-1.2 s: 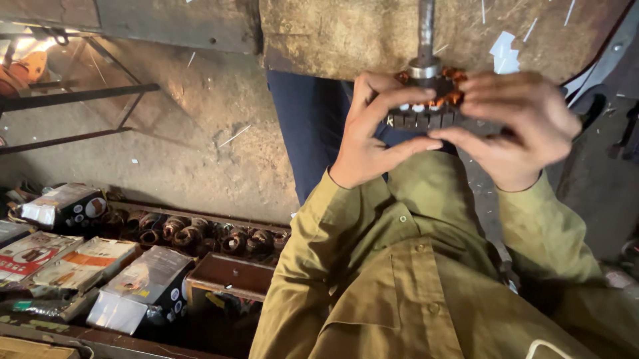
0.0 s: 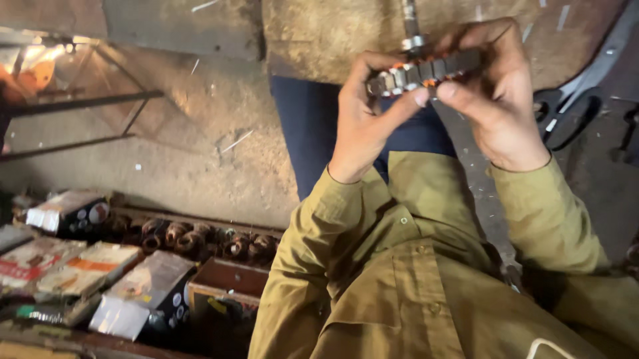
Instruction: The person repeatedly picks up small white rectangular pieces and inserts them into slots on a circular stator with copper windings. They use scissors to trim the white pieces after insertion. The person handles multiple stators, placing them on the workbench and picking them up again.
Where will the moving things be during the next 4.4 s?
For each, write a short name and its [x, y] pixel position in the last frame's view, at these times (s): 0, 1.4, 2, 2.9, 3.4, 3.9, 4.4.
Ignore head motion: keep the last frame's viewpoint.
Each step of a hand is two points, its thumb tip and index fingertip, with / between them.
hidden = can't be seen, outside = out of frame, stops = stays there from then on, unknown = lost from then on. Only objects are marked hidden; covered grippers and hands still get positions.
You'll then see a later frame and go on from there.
circular stator with copper windings and shaft: [423, 72] [422, 42] [422, 42] [428, 73] [432, 69] [435, 62] [424, 101]
small white insulation piece: hidden [468, 133] [473, 117] [441, 92] [452, 83] [451, 74] [433, 108]
left hand: [422, 92]/[400, 70] [459, 152]/[456, 136] [469, 130]/[443, 108] [424, 93]/[422, 59] [438, 90]/[427, 59] [441, 81]/[431, 49] [437, 140]/[427, 93]
right hand: [449, 86]/[482, 50] [470, 131]/[474, 131] [479, 112]/[476, 111] [448, 97]/[452, 95] [465, 87]/[461, 85] [461, 75]/[467, 69] [438, 121]/[467, 100]

